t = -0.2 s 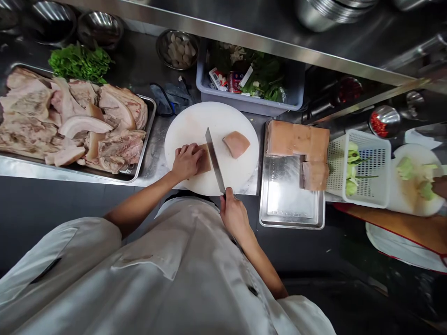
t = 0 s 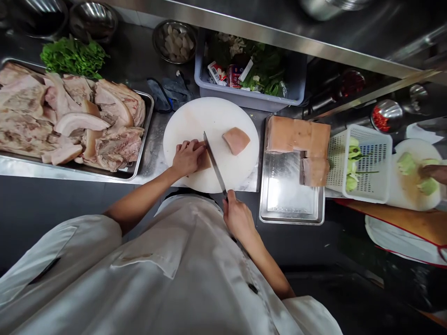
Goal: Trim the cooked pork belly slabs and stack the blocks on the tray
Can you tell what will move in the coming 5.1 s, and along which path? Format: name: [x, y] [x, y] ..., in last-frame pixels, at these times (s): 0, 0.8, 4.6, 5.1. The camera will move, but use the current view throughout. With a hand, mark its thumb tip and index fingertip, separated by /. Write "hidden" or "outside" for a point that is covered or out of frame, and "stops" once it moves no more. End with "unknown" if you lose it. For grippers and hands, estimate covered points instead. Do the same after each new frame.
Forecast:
steel cleaver: [214, 164] [216, 166] [241, 148] [217, 152]
skin-on pork belly block: [199, 156] [200, 158] [284, 152] [284, 152]
small pork belly offcut: [236, 140] [236, 140] [31, 93] hidden
left hand: [201, 156]/[204, 149] [199, 159]/[205, 151] [70, 108]/[49, 96] unknown
right hand: [224, 199]/[224, 194] [223, 191]/[223, 188] [243, 172]/[253, 177] [219, 174]/[225, 180]

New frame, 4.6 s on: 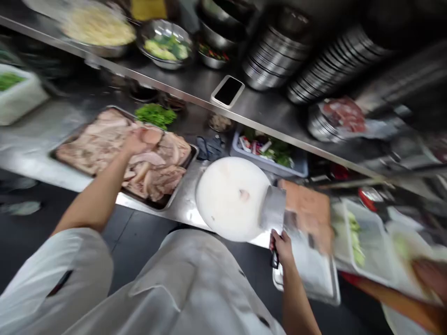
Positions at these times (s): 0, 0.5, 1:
steel cleaver: [273, 210] [250, 207] hidden
right hand: [275, 233]/[281, 241] [251, 228]/[254, 236] unknown

